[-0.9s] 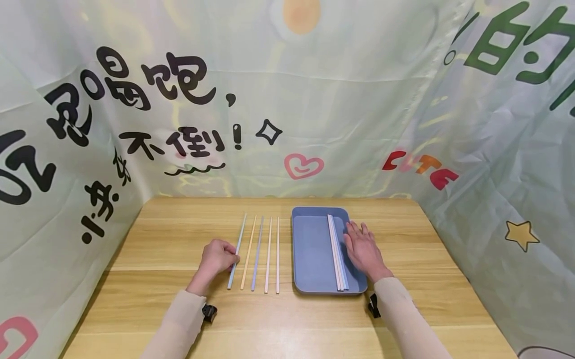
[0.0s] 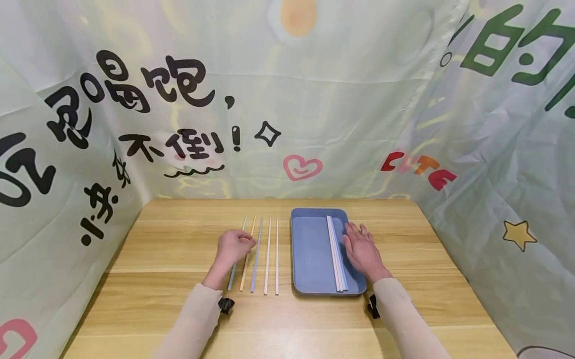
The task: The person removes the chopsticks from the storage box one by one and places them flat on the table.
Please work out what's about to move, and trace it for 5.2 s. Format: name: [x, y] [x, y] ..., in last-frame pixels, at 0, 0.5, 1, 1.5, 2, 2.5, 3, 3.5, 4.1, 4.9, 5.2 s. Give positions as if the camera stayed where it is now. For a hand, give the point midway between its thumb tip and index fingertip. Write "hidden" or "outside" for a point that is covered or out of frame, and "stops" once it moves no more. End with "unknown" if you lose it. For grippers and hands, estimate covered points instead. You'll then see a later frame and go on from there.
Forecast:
pale pink chopstick: [332, 253] [332, 253] [332, 253] [332, 253] [333, 252] [331, 252] [329, 253] [321, 242] [299, 233] [252, 237] [238, 240]
left hand: [258, 242] [302, 238] [327, 247] [343, 262] [342, 264] [337, 264] [337, 266] [327, 254] [304, 243] [255, 247] [240, 251]

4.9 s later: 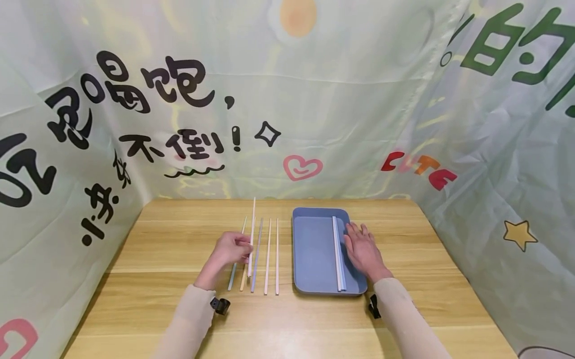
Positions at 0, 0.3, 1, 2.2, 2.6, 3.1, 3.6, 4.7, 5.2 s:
pale pink chopstick: [252, 237] [237, 240] [224, 248] stops
left hand: [255, 247] [240, 251] [225, 260] [231, 254] [256, 238] [289, 235] [310, 240] [339, 261] [343, 268]

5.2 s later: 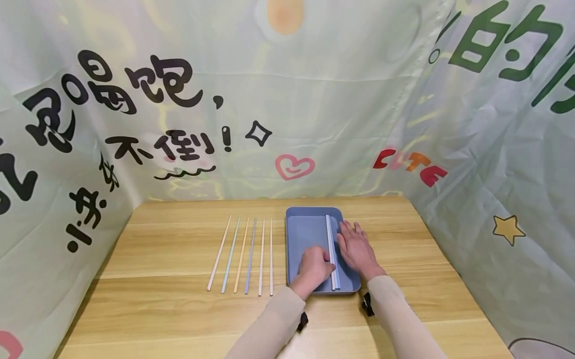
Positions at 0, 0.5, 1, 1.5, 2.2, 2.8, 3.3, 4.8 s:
pale pink chopstick: [330, 252] [328, 252] [327, 251] [324, 252] [319, 244] [297, 236] [271, 234] [209, 248]
left hand: [337, 267] [333, 265] [330, 267] [329, 265] [321, 260] [300, 251] [275, 247] [208, 262]

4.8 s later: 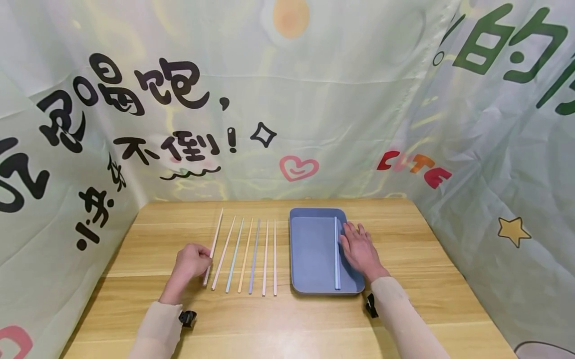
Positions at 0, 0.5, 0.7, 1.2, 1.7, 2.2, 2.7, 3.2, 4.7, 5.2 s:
left hand: [212, 261] [213, 262] [213, 263] [214, 265] [213, 265] [216, 259] [267, 241] [296, 245] [340, 265] [344, 268]

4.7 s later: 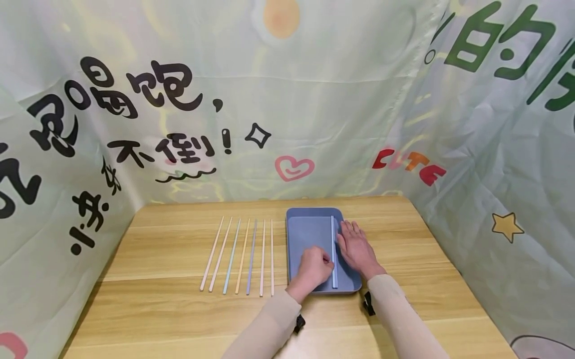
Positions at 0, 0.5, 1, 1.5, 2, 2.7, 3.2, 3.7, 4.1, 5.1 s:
light blue chopstick: [333, 252] [333, 252] [333, 252] [330, 251] [327, 251] [318, 249] [307, 239] [279, 234] [254, 231] [207, 243]
left hand: [337, 264] [340, 266] [338, 267] [335, 264] [330, 267] [319, 265] [310, 255] [280, 248] [256, 244] [204, 261]

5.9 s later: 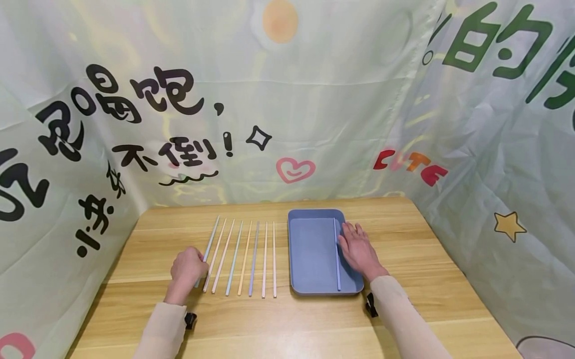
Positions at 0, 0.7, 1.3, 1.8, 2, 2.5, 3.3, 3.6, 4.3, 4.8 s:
periwinkle blue chopstick: [337, 254] [337, 254] [337, 254] [337, 254] [337, 254] [337, 254] [336, 253] [336, 253] [333, 252] [326, 249]
left hand: [205, 270] [204, 269] [221, 247] [276, 241] [291, 242] [315, 249] [341, 268] [343, 269] [338, 269] [328, 265]

